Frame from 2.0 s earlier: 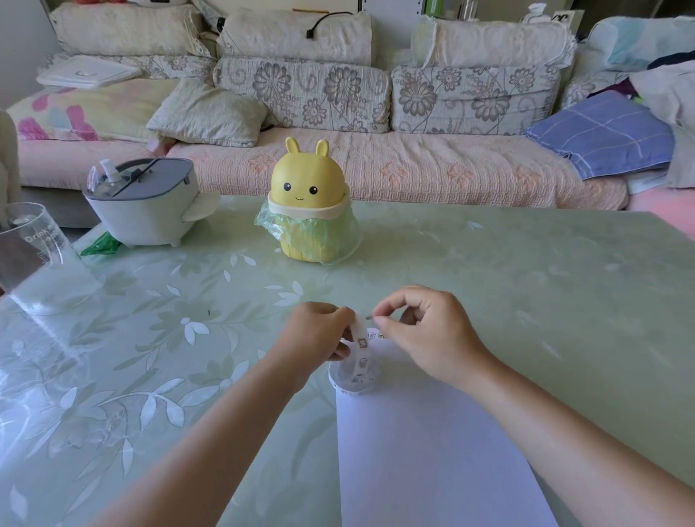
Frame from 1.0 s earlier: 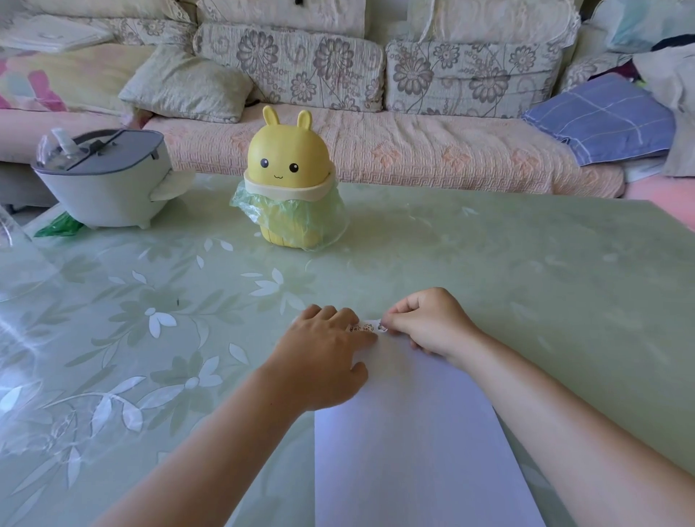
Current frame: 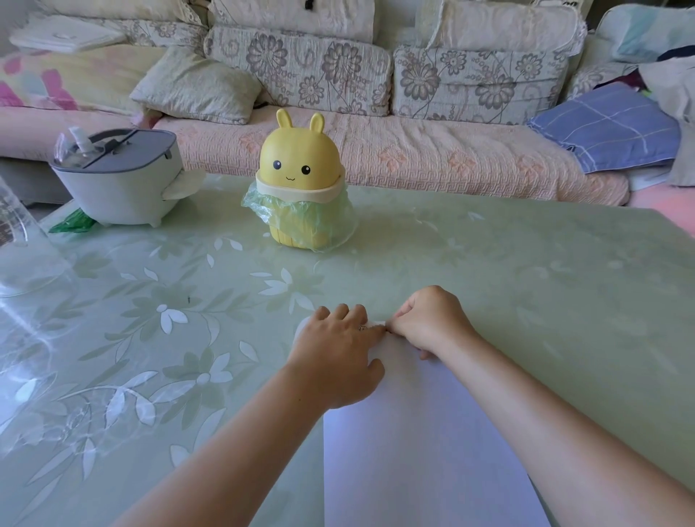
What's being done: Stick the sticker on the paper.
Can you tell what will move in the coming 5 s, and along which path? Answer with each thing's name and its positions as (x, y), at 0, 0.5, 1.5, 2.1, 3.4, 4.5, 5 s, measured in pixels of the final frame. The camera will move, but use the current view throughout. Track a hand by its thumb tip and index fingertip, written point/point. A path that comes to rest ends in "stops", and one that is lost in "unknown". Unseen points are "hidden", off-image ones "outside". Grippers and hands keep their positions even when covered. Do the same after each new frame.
small cartoon sticker: hidden hidden hidden hidden (328, 327) (332, 323) (386, 304)
left hand: (380, 353)/(387, 322) (389, 348)/(390, 315) (399, 353)/(395, 321) (313, 293)/(326, 292) (321, 305)/(331, 323) (325, 316)/(334, 326) (309, 315)/(304, 331)
right hand: (397, 328)/(400, 331) (408, 336)/(384, 323) (415, 344)/(387, 328) (383, 327)/(378, 342) (331, 325)/(327, 317) (335, 324)/(334, 322) (387, 302)/(392, 304)

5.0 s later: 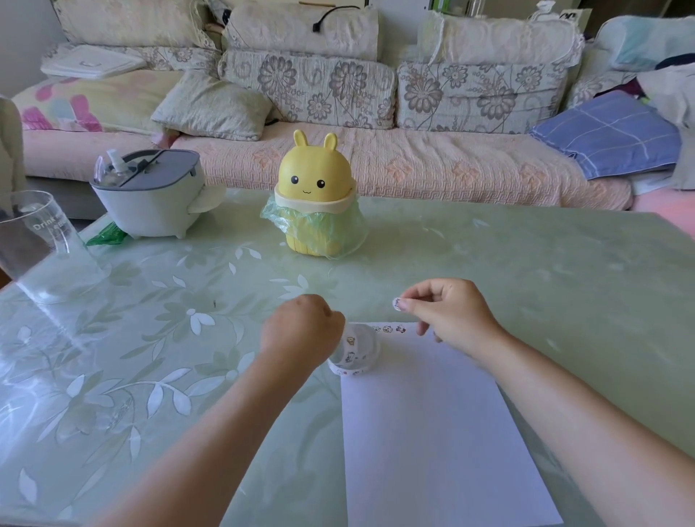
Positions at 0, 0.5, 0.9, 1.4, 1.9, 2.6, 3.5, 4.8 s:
roll of white sticker tape: (354, 349) (327, 337) (327, 337) (327, 337) (327, 337) (327, 337) (327, 337) (359, 343)
small cartoon sticker: (397, 304) (415, 324) stops
left hand: (327, 316)/(322, 330) (407, 340)/(413, 328) (414, 352)/(416, 328) (412, 353)/(413, 330) (416, 347)/(407, 326) (421, 348)/(413, 315) (425, 355)/(419, 328) (357, 342)/(349, 343)
right hand: (398, 302)/(403, 304) (420, 323)/(420, 324) (419, 324)/(421, 326) (421, 326)/(415, 328) (414, 321)/(419, 316) (430, 337)/(411, 316) (438, 340)/(413, 323) (361, 324)/(363, 323)

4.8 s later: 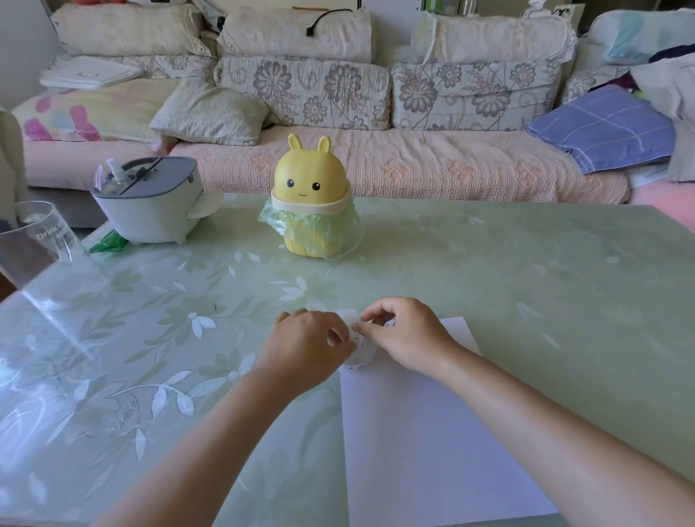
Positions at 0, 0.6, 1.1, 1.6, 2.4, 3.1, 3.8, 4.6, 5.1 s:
roll of white sticker tape: (357, 341) (350, 335) (346, 338) (353, 336) (339, 328) stops
small cartoon sticker: hidden hidden (349, 315) (365, 310) (427, 320) (425, 325) (429, 325) hidden hidden
left hand: (355, 340)/(348, 341) (342, 317)/(348, 314) (344, 308)/(352, 317) (346, 308)/(351, 324) (415, 354)/(411, 341) (415, 354)/(420, 336) (422, 345)/(414, 326) (432, 341)/(424, 313) (433, 347)/(422, 330)
right hand: (359, 323)/(361, 321) (355, 311)/(357, 299) (359, 318)/(348, 311) (370, 310)/(373, 310) (429, 317)/(430, 321) (432, 324)/(427, 327) (436, 316)/(436, 308) (442, 334)/(424, 322) (442, 336)/(413, 321)

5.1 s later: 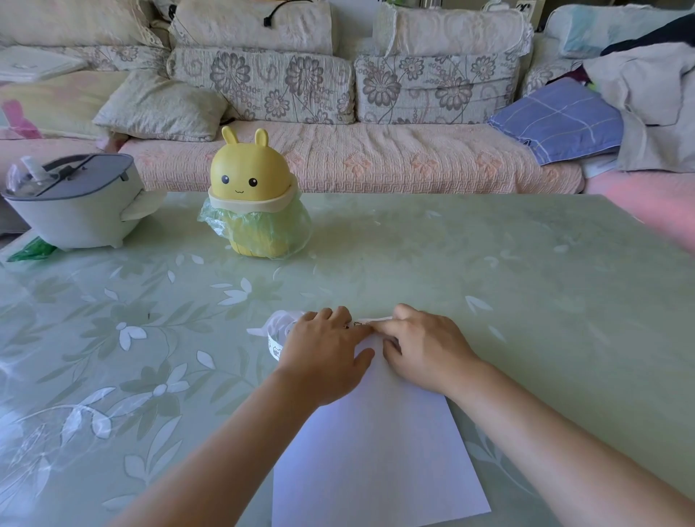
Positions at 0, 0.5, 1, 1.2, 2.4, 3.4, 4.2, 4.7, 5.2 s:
roll of white sticker tape: (281, 332) (281, 332) (304, 334) (304, 334) (295, 334) (298, 334) (288, 331) stops
small cartoon sticker: hidden hidden hidden hidden (297, 313) (300, 308) (383, 322) stops
left hand: (372, 347)/(367, 329) (314, 301)/(327, 293) (308, 343)/(295, 328) (295, 319)/(297, 316) (286, 305)/(296, 316) (291, 305)/(299, 320) (376, 352)/(379, 334) (374, 349)/(375, 333) (364, 344)/(369, 337)
right hand: (384, 334)/(356, 320) (353, 317)/(343, 318) (313, 322)/(310, 322) (311, 313)/(311, 305) (304, 316)/(293, 310) (308, 306)/(307, 308) (389, 318)/(385, 322) (395, 318)/(387, 324) (379, 318)/(396, 307)

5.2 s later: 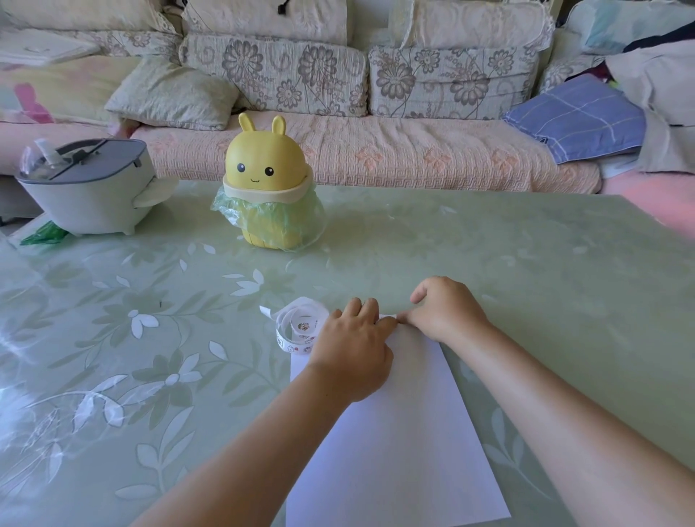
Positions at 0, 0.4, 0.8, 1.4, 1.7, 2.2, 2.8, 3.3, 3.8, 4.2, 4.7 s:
left hand: (380, 341)/(383, 333) (389, 340)/(395, 314) (391, 336)/(399, 311) (408, 351)/(397, 322) (412, 353)/(403, 322) (399, 347)/(404, 327) (319, 348)/(309, 312) (316, 317)/(278, 322) (324, 315)/(305, 317) (313, 295)/(318, 309) (307, 295)/(316, 309)
right hand: (394, 314)/(411, 304) (415, 321)/(396, 314) (413, 325)/(392, 316) (421, 326)/(393, 315) (422, 330)/(408, 327) (409, 323)/(400, 314) (333, 322)/(326, 316) (318, 289)/(314, 294) (315, 296)/(313, 302) (320, 291)/(321, 270) (317, 307)/(310, 295)

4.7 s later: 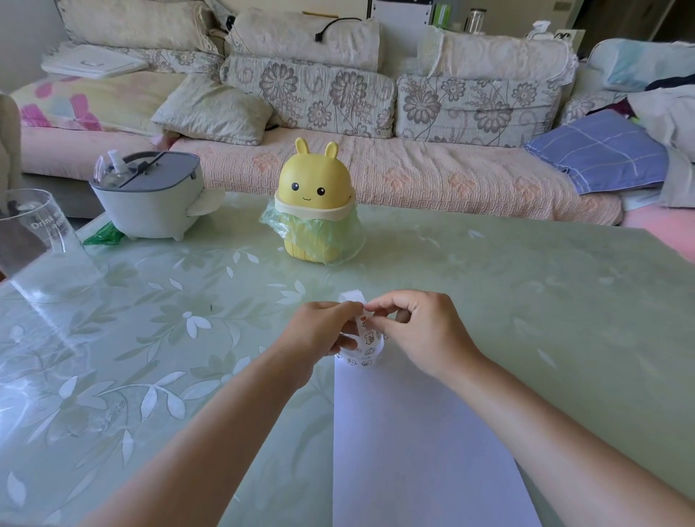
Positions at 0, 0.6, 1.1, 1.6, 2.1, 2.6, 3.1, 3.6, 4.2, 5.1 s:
roll of white sticker tape: (359, 339) (364, 344) (355, 339) (355, 339) (355, 339) (355, 339) (355, 339) (355, 339) (329, 336) (294, 338)
small cartoon sticker: (366, 313) (386, 312) (458, 327) (457, 337) (452, 336) (454, 338) hidden hidden hidden hidden
left hand: (359, 308)/(365, 322) (352, 315)/(350, 335) (434, 341)/(440, 339) (452, 370)/(449, 345) (452, 369)/(447, 346) (455, 361)/(443, 338) (468, 361)/(448, 328) (467, 362)/(448, 334) (416, 361)/(400, 320) (386, 359)/(357, 318)
right hand: (368, 320)/(364, 309) (387, 313)/(392, 315) (456, 324)/(459, 328) (459, 335)/(457, 337) (457, 335)/(452, 337) (449, 332)/(466, 321) (469, 348)/(447, 333) (473, 353)/(458, 339) (458, 352)/(446, 325) (424, 358)/(442, 322)

